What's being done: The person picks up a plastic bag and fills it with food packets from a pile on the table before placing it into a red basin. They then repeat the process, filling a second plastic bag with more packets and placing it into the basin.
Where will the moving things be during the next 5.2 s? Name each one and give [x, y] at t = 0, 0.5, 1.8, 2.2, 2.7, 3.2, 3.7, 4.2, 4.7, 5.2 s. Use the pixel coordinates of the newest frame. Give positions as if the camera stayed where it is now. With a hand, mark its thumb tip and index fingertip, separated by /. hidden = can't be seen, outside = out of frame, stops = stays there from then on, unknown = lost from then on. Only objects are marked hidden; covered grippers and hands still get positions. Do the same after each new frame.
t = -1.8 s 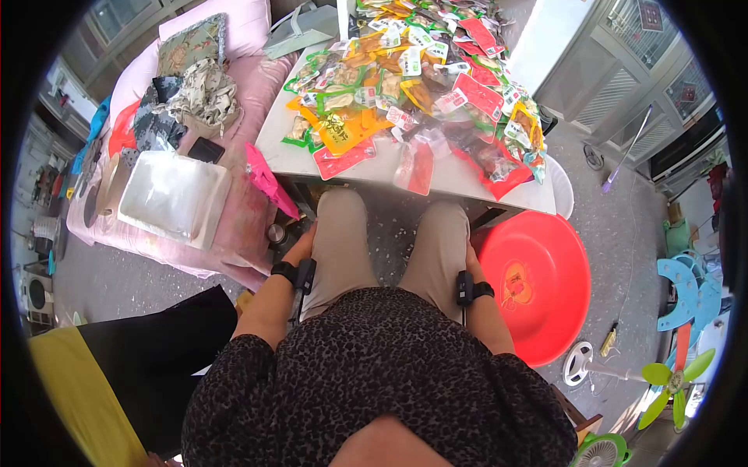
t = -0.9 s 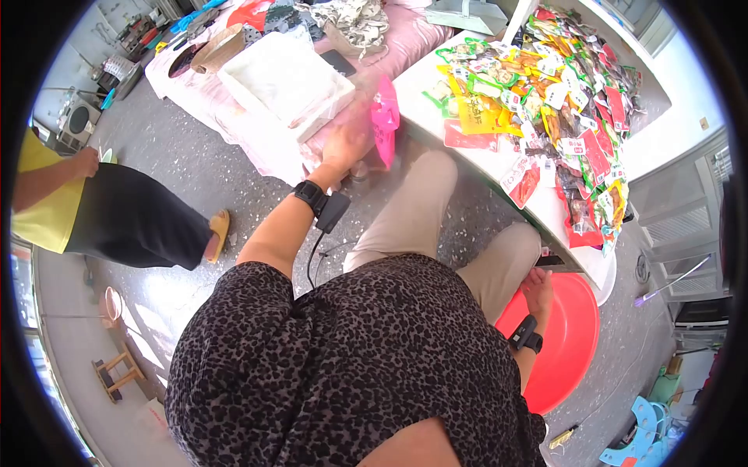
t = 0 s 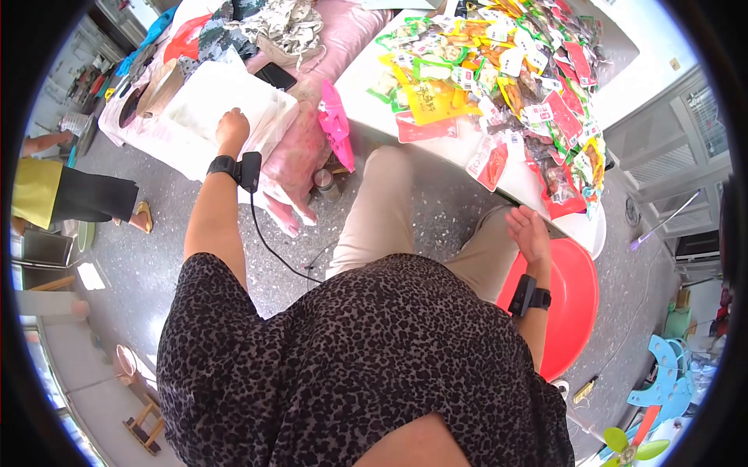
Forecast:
clear plastic zip bag: hidden [222, 95] [439, 170] [466, 191] [463, 181] [456, 239] [429, 222] [422, 209] [409, 202] [415, 199]
left hand: [241, 115]/[237, 113] [223, 95]/[220, 97] [441, 163]/[436, 164] [462, 199]/[452, 196] [463, 225]/[459, 210] [440, 218]/[442, 204] [409, 195]/[409, 192] [371, 167]/[370, 170] [357, 149]/[359, 156] [374, 149]/[372, 148]
right hand: [536, 212]/[520, 209] [527, 204]/[511, 200] [483, 191]/[472, 173] [465, 193]/[457, 184] [474, 192]/[475, 180] [467, 213]/[466, 204] [468, 172]/[468, 174] [484, 164]/[481, 171] [463, 178]/[457, 187] [463, 182]/[459, 187]

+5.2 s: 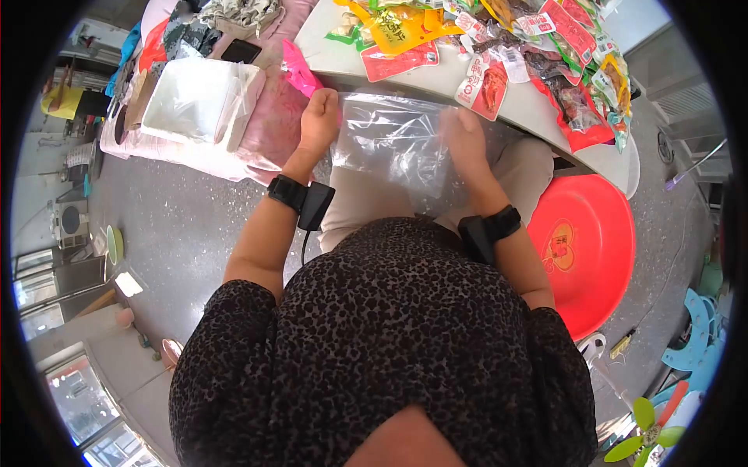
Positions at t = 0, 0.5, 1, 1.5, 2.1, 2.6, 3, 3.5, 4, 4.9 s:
clear plastic zip bag: [392, 142] [402, 121] [387, 109] [380, 109] [386, 108] [384, 107] [377, 112] [378, 108] [375, 89] [372, 109]
small red and white food packet: [483, 85] [483, 85] [483, 85] [481, 85] [466, 97] [483, 97] [450, 89] [444, 114] [443, 92] [351, 119]
left hand: [335, 96]/[335, 96] [443, 134]/[428, 100] [417, 117]/[414, 110] [417, 118]/[412, 101] [426, 115]/[423, 104] [428, 116]/[423, 102] [428, 109]/[426, 101] [427, 122]/[424, 113] [420, 105]/[416, 95] [403, 107]/[403, 101]
right hand: [446, 113]/[442, 120] [451, 97]/[445, 99] [443, 110]/[439, 113] [485, 107]/[476, 104] [475, 111]/[466, 112] [481, 110]/[478, 108] [434, 115]/[431, 112] [463, 110]/[460, 109] [459, 109]/[456, 103] [438, 65]/[436, 54]

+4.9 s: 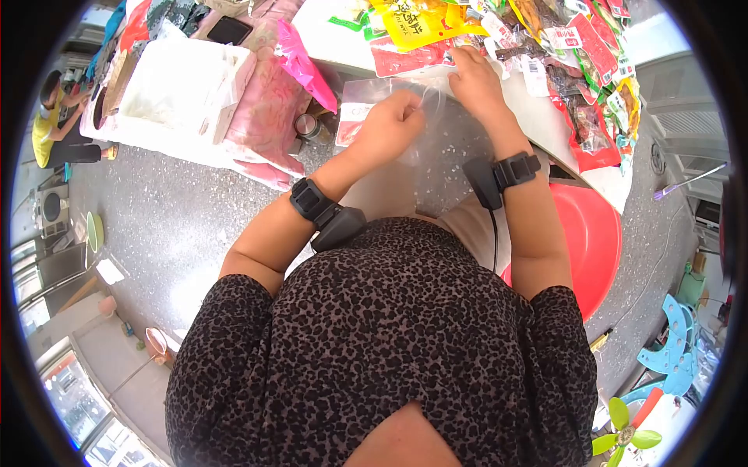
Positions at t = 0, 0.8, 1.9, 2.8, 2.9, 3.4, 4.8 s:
clear plastic zip bag: [383, 112] [418, 64] [445, 79] [444, 73] [444, 70] [439, 74] [434, 78]
small red and white food packet: [360, 124] [411, 98] [415, 82] [420, 74] [419, 74] [414, 75] [411, 82]
red and white food packet: [411, 55] [503, 73] [431, 74] [432, 69] [431, 67] [427, 69] [424, 77]
long red and white food packet: [594, 44] [594, 44] [594, 44] [600, 46] [600, 45] [599, 49] [535, 113]
left hand: [419, 114]/[418, 107] [427, 37]/[424, 31] [500, 93]/[499, 88] [488, 82]/[486, 76] stops
right hand: [457, 68]/[456, 55] [548, 89]/[543, 84] [492, 88]/[484, 82] [608, 77]/[622, 77] [602, 70]/[618, 69] [610, 67]/[612, 74] [566, 126]/[558, 131]

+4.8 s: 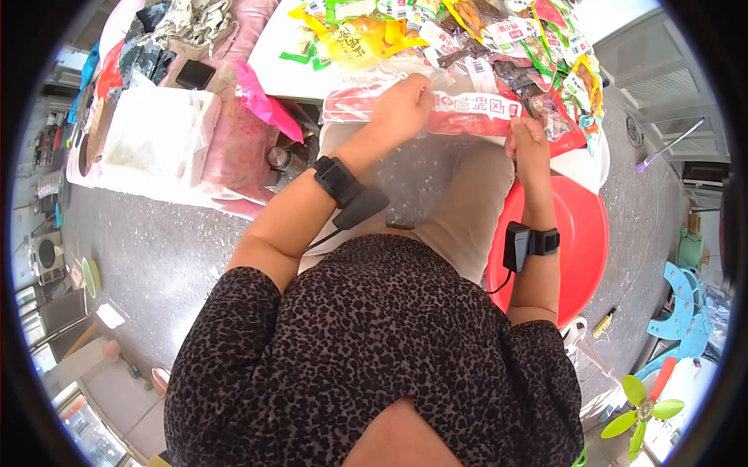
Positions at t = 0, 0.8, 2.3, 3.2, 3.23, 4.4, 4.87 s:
clear plastic zip bag: [376, 98] [379, 102] [395, 109] [512, 168] [517, 171] [514, 242] [514, 242]
long red and white food packet: [470, 114] [448, 114] [382, 110] [495, 175] [501, 178] [513, 246] [513, 246]
left hand: [428, 94]/[425, 86] [435, 111]/[432, 108] [427, 82]/[431, 71] [525, 150]/[522, 147] [525, 148]/[523, 144] [384, 135]/[384, 134] [323, 115]/[323, 113]
right hand: [516, 119]/[509, 125] [488, 117]/[497, 126] [434, 120]/[430, 116] [552, 202]/[548, 198] [559, 204]/[555, 200] [533, 271]/[529, 273] [549, 194]/[546, 190]

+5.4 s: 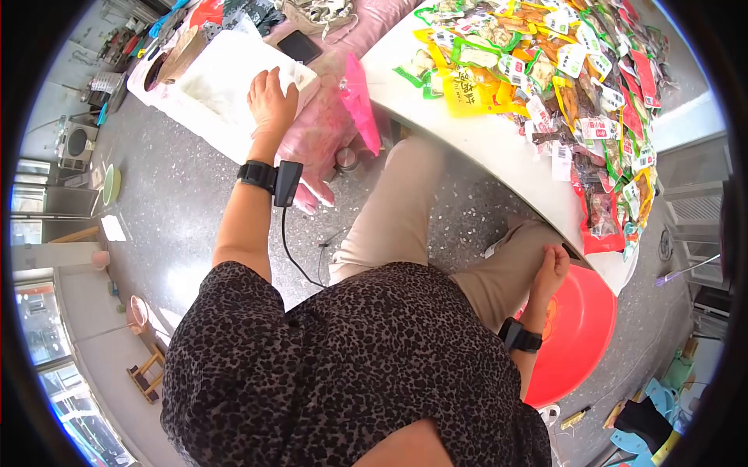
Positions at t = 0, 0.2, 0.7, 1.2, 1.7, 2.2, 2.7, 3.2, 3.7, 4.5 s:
clear plastic zip bag: hidden [244, 84] [248, 84] [341, 66] [462, 175] [456, 174] [455, 175] [454, 178] [458, 177] [454, 166]
left hand: [291, 87]/[277, 71] [278, 95]/[260, 84] [258, 87]/[255, 88] [330, 94]/[329, 96] [472, 211]/[470, 211] [473, 213]/[470, 209] [475, 203]/[473, 206] [473, 206]/[472, 210] [474, 205]/[473, 208] [472, 190]/[465, 186]
right hand: [551, 250]/[552, 246] [551, 249]/[551, 245] [553, 250]/[553, 247] [554, 240]/[554, 234] [477, 201]/[470, 191] [484, 204]/[470, 195] [487, 199]/[478, 194] [484, 198]/[474, 193] [479, 198]/[473, 194] [480, 190]/[472, 188]

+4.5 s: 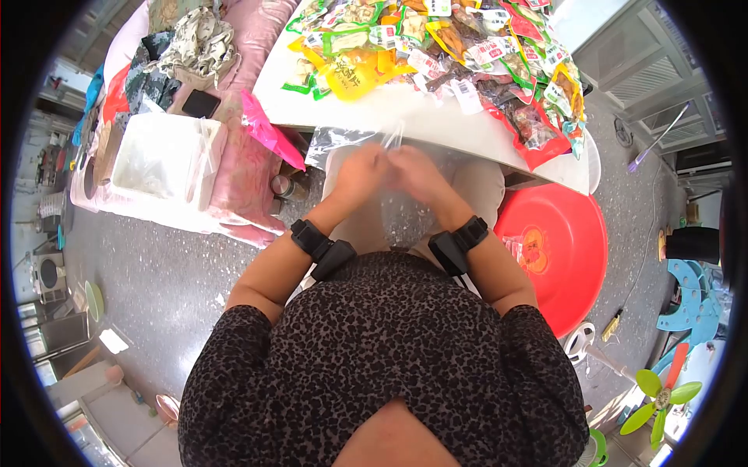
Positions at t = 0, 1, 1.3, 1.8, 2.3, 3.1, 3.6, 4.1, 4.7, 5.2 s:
clear plastic zip bag: [354, 146] [348, 122] [356, 112] [362, 117] [362, 122] [357, 127] [367, 127] [374, 122] [375, 123] [377, 117]
yellow and white food packet: [448, 39] [448, 39] [448, 41] [457, 102] [460, 122] [447, 138] [437, 127] [395, 123] [385, 121] [398, 112]
left hand: [386, 160]/[378, 159] [379, 135]/[378, 126] [390, 121]/[390, 110] [397, 127]/[397, 117] [404, 129]/[400, 117] [397, 121]/[393, 115] [420, 132]/[417, 124] [418, 132]/[414, 127] [421, 126]/[416, 121] [424, 131]/[418, 128]
right hand: [392, 157]/[385, 158] [485, 81]/[482, 83] [478, 66]/[478, 70] [486, 115]/[485, 105] [490, 131]/[491, 119] [478, 144]/[476, 132] [458, 136]/[459, 125] [428, 136]/[422, 136] [425, 127]/[418, 126] [425, 127]/[418, 125]

